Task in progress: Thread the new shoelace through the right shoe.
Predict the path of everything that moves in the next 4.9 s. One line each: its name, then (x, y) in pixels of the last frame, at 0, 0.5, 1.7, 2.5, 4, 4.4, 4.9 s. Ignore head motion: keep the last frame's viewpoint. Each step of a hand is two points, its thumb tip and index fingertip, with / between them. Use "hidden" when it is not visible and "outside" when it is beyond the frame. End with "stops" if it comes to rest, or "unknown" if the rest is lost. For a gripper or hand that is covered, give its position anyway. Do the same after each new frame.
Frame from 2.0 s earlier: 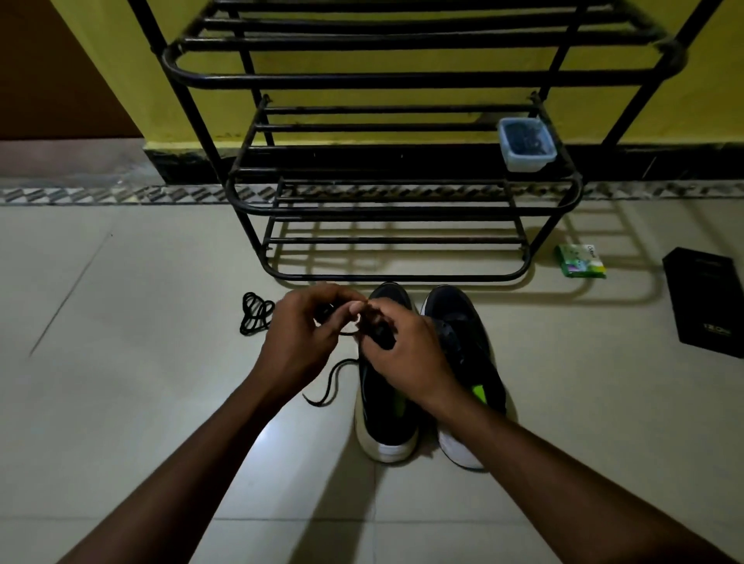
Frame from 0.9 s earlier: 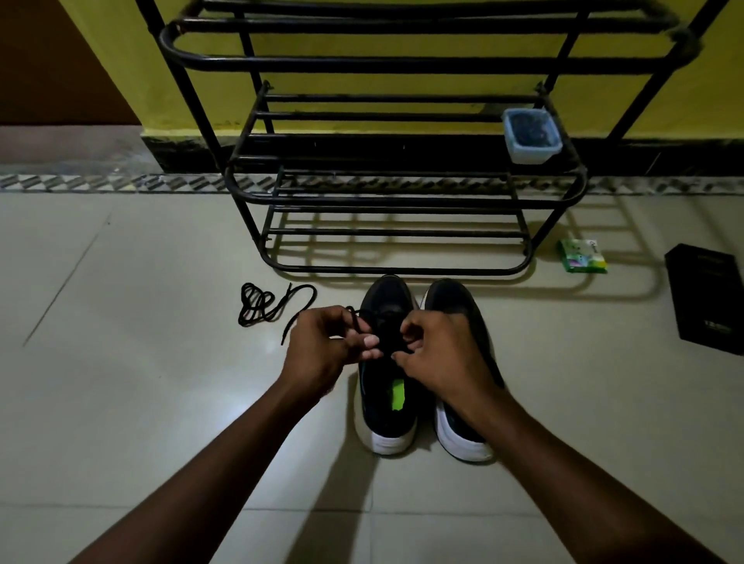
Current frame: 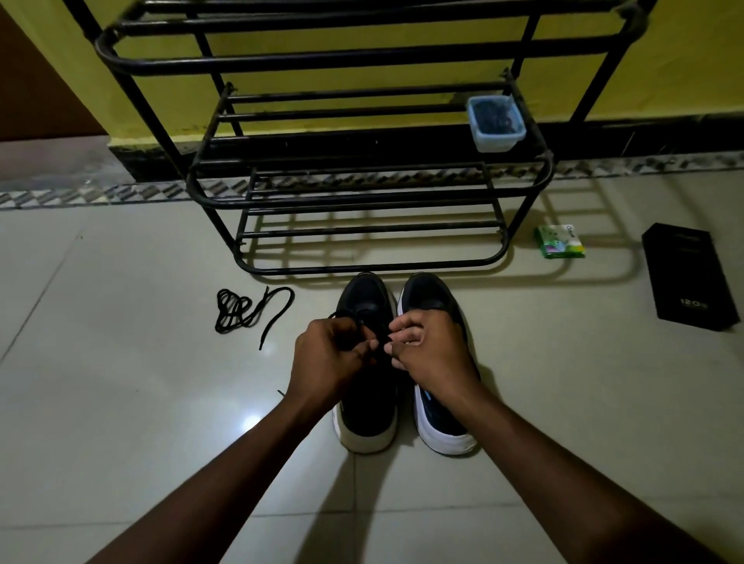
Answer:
black shoelace: (372, 335) (375, 337) (376, 332) (369, 327) (368, 327) (359, 323) (362, 314)
left hand: (376, 343)/(372, 348) (376, 343)/(374, 345) (374, 340)/(372, 337) (365, 346)/(354, 337) (358, 335)/(350, 341) (326, 284)/(335, 278) (345, 286)/(324, 248)
right hand: (384, 345)/(387, 331) (386, 345)/(388, 330) (395, 338)/(385, 324) (416, 316)/(393, 313) (386, 306)/(404, 320) (394, 270)/(392, 288) (402, 247)/(411, 222)

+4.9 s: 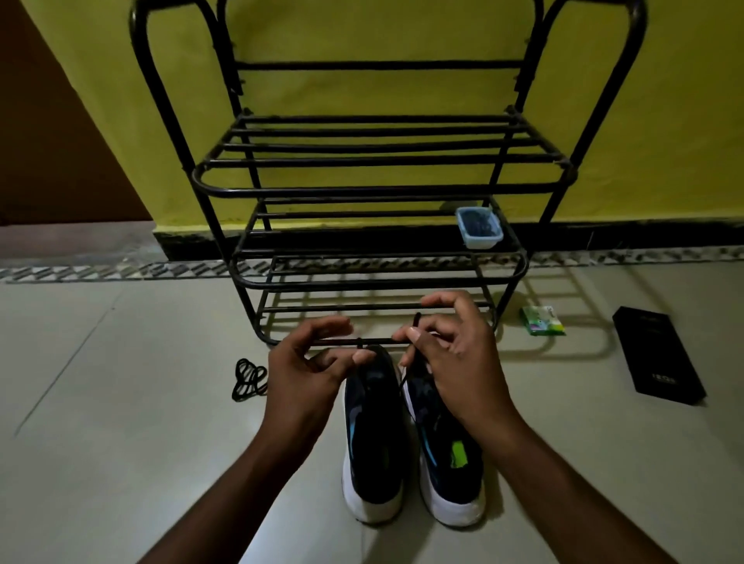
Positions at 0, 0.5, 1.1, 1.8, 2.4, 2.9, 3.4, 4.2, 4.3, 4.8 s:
black shoelace: (381, 378) (390, 365) (398, 351) (394, 339) (394, 337) (376, 400) (370, 403) (337, 392) (335, 394) (361, 392)
left hand: (369, 354)/(352, 324) (377, 324)/(383, 324) (386, 310)/(387, 308) (382, 309)/(384, 301) (383, 307)/(386, 306) (322, 397)/(342, 393) (356, 390)/(356, 403) (308, 376)/(312, 381) (303, 384)/(307, 388) (345, 345)/(349, 365)
right hand: (413, 325)/(420, 306) (413, 316)/(416, 304) (409, 305)/(412, 301) (403, 307)/(403, 300) (402, 310)/(404, 301) (400, 372)/(400, 364) (396, 384)/(392, 381) (348, 417)/(353, 412) (343, 417)/(362, 419) (374, 384)/(371, 384)

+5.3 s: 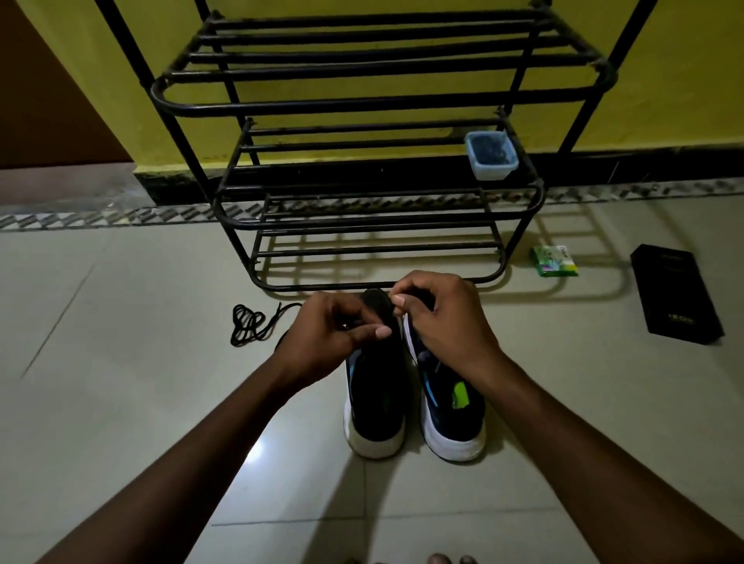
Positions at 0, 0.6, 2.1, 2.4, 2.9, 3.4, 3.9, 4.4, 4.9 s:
black shoelace: (384, 320) (380, 321) (374, 351) (374, 351) (375, 353) (371, 341) (369, 340) (377, 326) (375, 330)
left hand: (388, 331)/(383, 333) (382, 331)/(365, 329) (336, 345)/(325, 353) (335, 343)/(327, 351) (336, 345)/(328, 355) (344, 321)/(341, 344) (354, 316)/(359, 336) (364, 338)/(367, 330) (371, 337)/(367, 325)
right hand: (398, 293)/(390, 298) (392, 310)/(390, 307) (442, 346)/(458, 349) (450, 349)/(464, 353) (450, 346)/(462, 349) (383, 362)/(387, 345) (384, 333)/(385, 349) (391, 327)/(384, 314) (385, 329)/(374, 325)

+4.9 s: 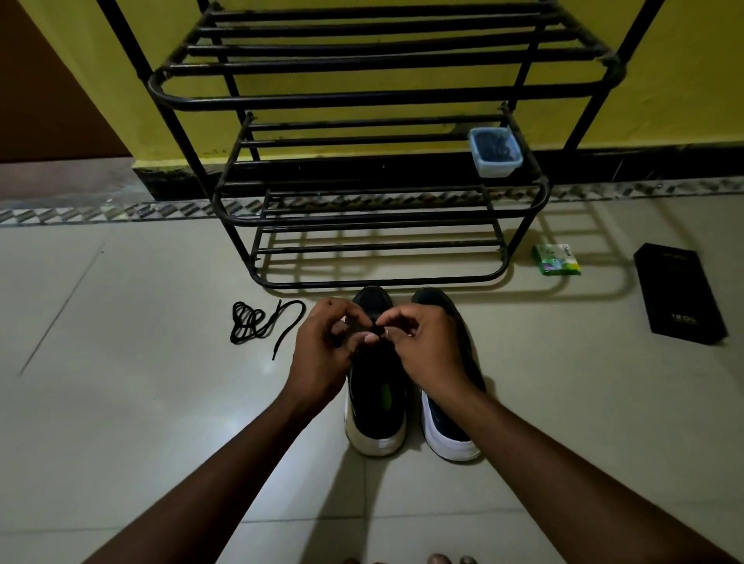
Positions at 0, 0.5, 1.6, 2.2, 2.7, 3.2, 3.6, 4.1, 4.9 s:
black shoelace: (377, 329) (379, 329) (376, 330) (385, 311) (388, 318) (380, 324) (373, 323) (370, 334) (367, 344)
left hand: (372, 336)/(368, 324) (370, 332)/(364, 328) (350, 308)/(350, 315) (383, 317)/(382, 326) (385, 330)/(378, 336) (378, 334)/(376, 333) (368, 331)/(368, 318) (334, 341)/(335, 332) (319, 361)/(320, 342)
right hand: (386, 328)/(375, 324) (386, 328)/(377, 320) (396, 333)/(384, 329) (393, 312)/(386, 302) (398, 318)/(384, 312) (389, 323)/(386, 316) (386, 324)/(384, 316) (412, 328)/(406, 320) (444, 342)/(429, 348)

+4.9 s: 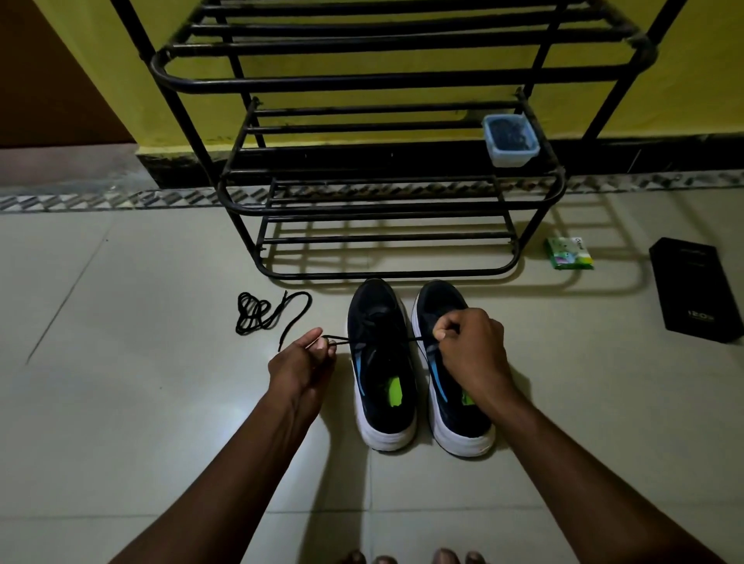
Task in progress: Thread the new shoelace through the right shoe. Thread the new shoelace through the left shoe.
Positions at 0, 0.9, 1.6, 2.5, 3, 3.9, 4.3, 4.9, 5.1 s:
black shoelace: (265, 313) (265, 313) (265, 313) (300, 308) (284, 332) (263, 383) (269, 394) (277, 408) (293, 403)
left hand: (326, 354)/(327, 334) (329, 348)/(326, 333) (342, 342)/(331, 331) (291, 293)/(296, 300) (254, 267)/(254, 278) (268, 400)/(267, 381) (270, 353)/(271, 377) (281, 375)/(276, 399) (306, 423)/(288, 401)
right hand: (453, 337)/(439, 343) (458, 339)/(444, 344) (376, 347)/(386, 321) (323, 344)/(321, 344) (310, 341)/(311, 341) (331, 307)/(325, 306) (359, 298)/(351, 295) (373, 315)/(364, 315) (356, 340)/(348, 338)

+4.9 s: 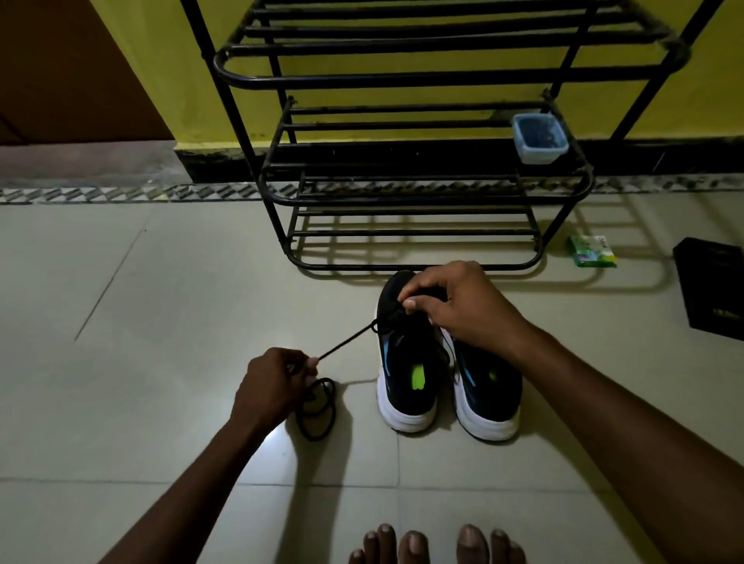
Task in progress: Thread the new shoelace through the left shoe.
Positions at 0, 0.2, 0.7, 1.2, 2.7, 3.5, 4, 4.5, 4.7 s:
black shoelace: (317, 384) (330, 381) (399, 467) (452, 458) (426, 448) stops
left hand: (316, 357)/(311, 379) (336, 404)/(319, 383) (404, 454)/(394, 448) (474, 364)/(454, 337) (472, 309)/(476, 308) (479, 306)/(484, 305) (472, 306)/(476, 300) stops
right hand: (409, 299)/(401, 299) (393, 322)/(385, 320) (453, 331)/(440, 338) (496, 323)/(487, 314) (497, 316)/(496, 307) (493, 315)/(494, 311) (491, 314)/(491, 313) (487, 306)/(491, 309) (528, 284)/(525, 283)

